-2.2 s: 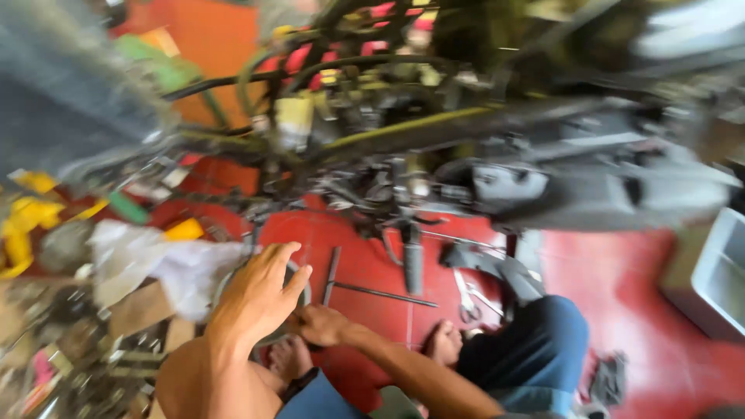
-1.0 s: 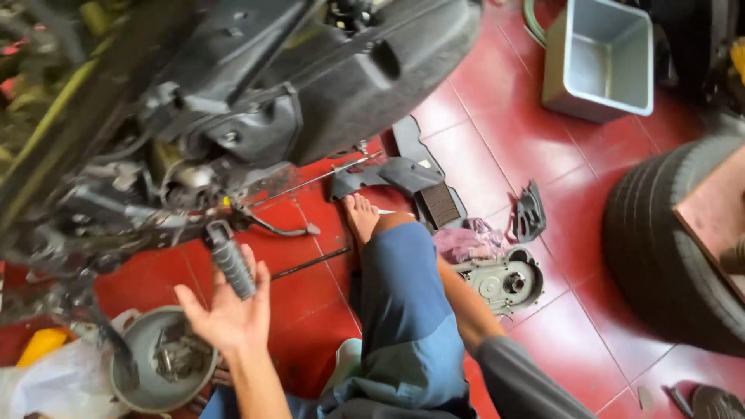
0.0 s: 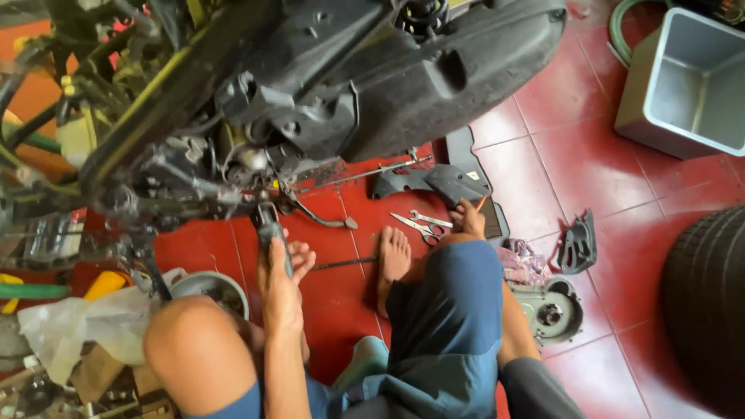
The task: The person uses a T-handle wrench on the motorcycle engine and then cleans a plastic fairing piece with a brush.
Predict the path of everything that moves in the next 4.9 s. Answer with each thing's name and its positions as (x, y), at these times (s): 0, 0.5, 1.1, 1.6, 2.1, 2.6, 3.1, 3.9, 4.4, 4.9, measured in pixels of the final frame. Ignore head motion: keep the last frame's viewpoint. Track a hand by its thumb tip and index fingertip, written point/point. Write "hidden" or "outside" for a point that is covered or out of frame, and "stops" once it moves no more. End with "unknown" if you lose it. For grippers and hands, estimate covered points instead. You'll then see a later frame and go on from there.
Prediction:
dark grey vented plastic fairing piece: (433, 180) (438, 178) (538, 170) (364, 138) (275, 113) outside (70, 140) (293, 263) (298, 245) (278, 249)
orange-handled brush: (475, 209) (458, 213) (573, 246) (516, 241) (206, 310) (192, 258) (190, 295) (315, 249) (314, 193) (294, 210)
left hand: (277, 244)/(286, 237) (269, 246)/(280, 239) (277, 252)/(241, 241) (282, 254)/(277, 250) (141, 243)/(165, 269) (81, 302)/(8, 255) (127, 268)/(133, 236) (286, 330)/(285, 317) (276, 309)/(290, 320) (254, 308)/(264, 312)
right hand: (461, 203)/(460, 211) (458, 185)/(466, 200) (595, 207)/(587, 232) (605, 254)/(525, 221) (176, 332)/(171, 284) (147, 250)/(114, 221) (129, 289)/(176, 305) (295, 260)/(285, 254) (292, 199)/(293, 183) (274, 206)/(286, 208)

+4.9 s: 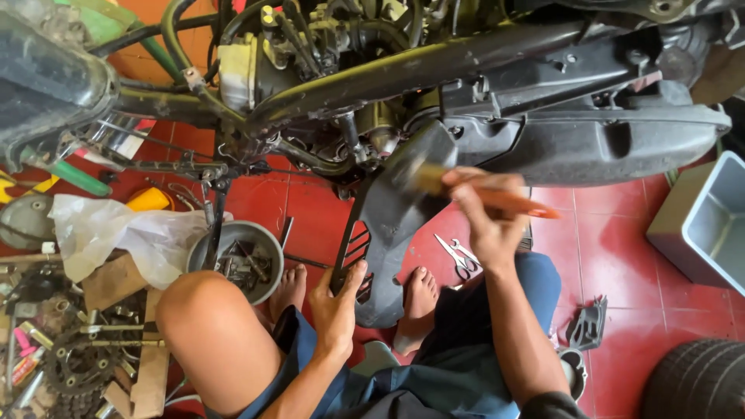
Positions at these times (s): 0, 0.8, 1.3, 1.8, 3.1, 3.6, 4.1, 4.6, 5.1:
orange-handled brush: (480, 193) (501, 210) (427, 211) (463, 205) (425, 184) (402, 143) (459, 257) (530, 177) (489, 252)
left hand: (361, 266)/(363, 272) (370, 262)/(371, 266) (370, 261)/(371, 267) (374, 262)/(370, 273) (365, 257)/(363, 270) (363, 259)/(364, 267) (360, 255)/(362, 263) (354, 249)/(364, 261) (355, 255)/(357, 279)
right hand: (464, 183)/(470, 190) (483, 197)/(486, 189) (412, 206)/(407, 194) (459, 217)/(430, 198) (442, 194)/(430, 187) (402, 168)/(420, 162) (448, 241)/(440, 225) (504, 168)/(498, 154) (487, 258)/(477, 230)

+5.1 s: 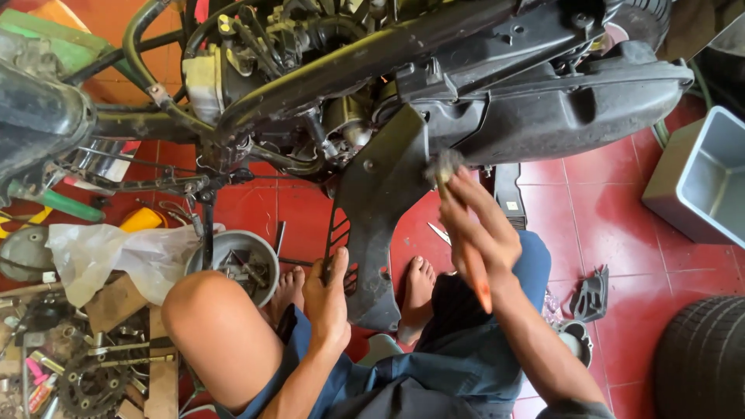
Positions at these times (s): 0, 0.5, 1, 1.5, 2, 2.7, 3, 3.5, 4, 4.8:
dark grey vented plastic fairing piece: (372, 212) (375, 209) (374, 193) (376, 191) (378, 186) (375, 190) (368, 186) (375, 188) (375, 187) (369, 188)
orange-handled brush: (464, 233) (438, 257) (421, 291) (415, 235) (400, 274) (418, 275) (427, 284) (374, 359) (400, 379) (441, 339)
left hand: (339, 251)/(343, 274) (349, 263)/(348, 279) (369, 269)/(355, 275) (375, 270)/(361, 246) (377, 273)/(363, 253) (349, 262)/(356, 243) (323, 250)/(351, 226) (329, 250)/(354, 234) (353, 267)/(354, 233) (368, 261)/(349, 238)
right hand: (463, 240)/(452, 213) (450, 254)/(424, 229) (406, 282)/(399, 271) (401, 226)/(394, 204) (409, 309)/(378, 260) (400, 291)/(382, 270) (401, 296)/(377, 283) (378, 371)/(356, 336) (391, 396)/(388, 379) (428, 327)/(422, 318)

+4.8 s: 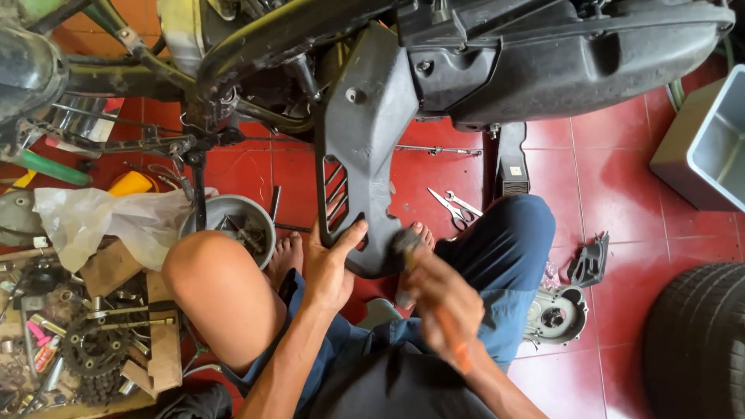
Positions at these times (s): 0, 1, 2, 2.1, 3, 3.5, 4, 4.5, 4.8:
dark grey vented plastic fairing piece: (363, 149) (367, 150) (367, 154) (365, 158) (375, 191) (370, 191) stops
orange-handled brush: (435, 305) (418, 272) (414, 229) (429, 214) (498, 208) (463, 216) (487, 212) (442, 257) (440, 304)
left hand: (362, 226)/(342, 202) (355, 217)/(355, 204) (329, 209)/(321, 190) (325, 211)/(315, 192) (342, 227)/(365, 223) (347, 218)/(349, 198) (344, 211)/(355, 206) (340, 207)/(353, 212) (340, 207)/(345, 216)
right hand: (423, 293)/(417, 284) (398, 261)/(393, 257) (402, 228)/(385, 208) (415, 205)/(398, 190) (459, 184)/(487, 176) (430, 171)/(439, 167) (433, 194)/(435, 192) (398, 262)/(399, 250) (388, 311)/(378, 284)

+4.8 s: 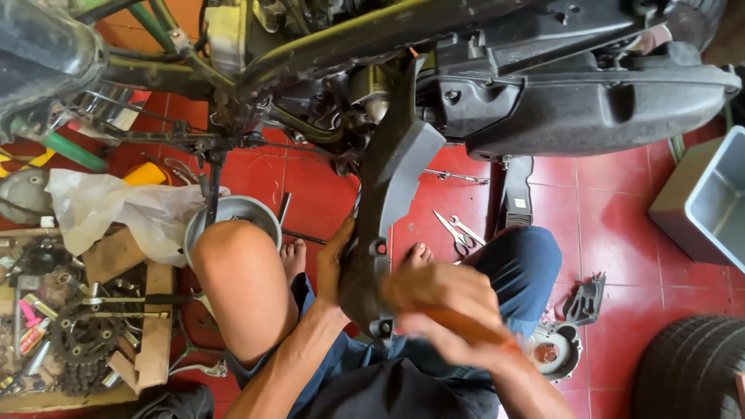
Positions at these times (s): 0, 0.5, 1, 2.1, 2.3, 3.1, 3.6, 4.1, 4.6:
dark grey vented plastic fairing piece: (384, 204) (385, 200) (413, 195) (434, 215) (436, 215) (438, 228) (400, 245) (391, 230) (380, 186)
orange-handled brush: (456, 321) (462, 365) (580, 303) (409, 361) (438, 290) (551, 319) (478, 225) (470, 204) (449, 105)
left hand: (356, 219)/(360, 228) (353, 221)/(364, 219) (382, 244)/(375, 250) (316, 269)/(372, 267) (324, 250)/(372, 239) (370, 264)/(380, 234) (363, 253)/(408, 264) (405, 277)/(392, 219) (393, 265)/(387, 195)
right hand: (407, 322)/(396, 296) (436, 364)/(426, 345) (503, 287)/(510, 276) (389, 309)/(382, 305) (401, 302)/(398, 297) (496, 341)/(486, 339) (435, 236)/(440, 246) (423, 219)/(432, 226) (406, 133)/(427, 147)

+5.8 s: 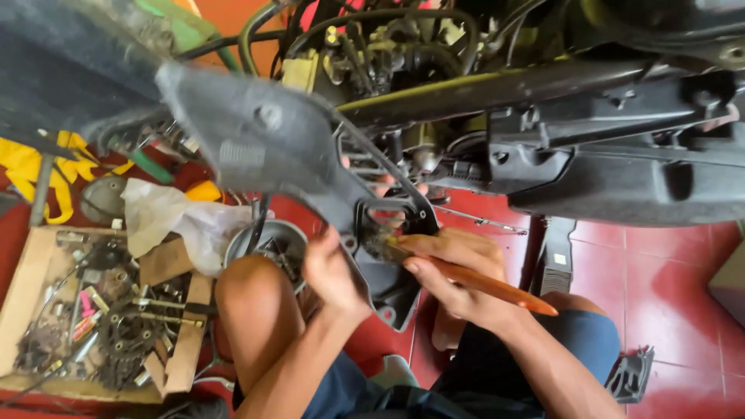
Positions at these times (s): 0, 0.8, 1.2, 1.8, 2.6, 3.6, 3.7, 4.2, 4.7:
dark grey vented plastic fairing piece: (305, 169) (288, 174) (226, 200) (212, 204) (215, 222) (232, 216) (235, 225) (253, 203) (297, 154)
orange-handled brush: (460, 275) (466, 272) (474, 282) (501, 247) (490, 266) (487, 216) (533, 211) (509, 259) (464, 281)
left hand: (363, 239)/(364, 212) (388, 236)/(376, 201) (357, 233)/(354, 206) (348, 225)/(337, 196) (358, 221)/(351, 176) (364, 237)/(330, 177) (368, 234)/(343, 189) (372, 240)/(367, 211) (341, 206)/(370, 176)
right hand: (409, 256)/(400, 238) (417, 266)/(414, 281) (427, 253)/(420, 270) (450, 233)/(429, 260) (447, 237)/(443, 224) (460, 208)/(449, 241) (498, 189)/(475, 214) (490, 226)/(468, 225) (422, 267)/(417, 249)

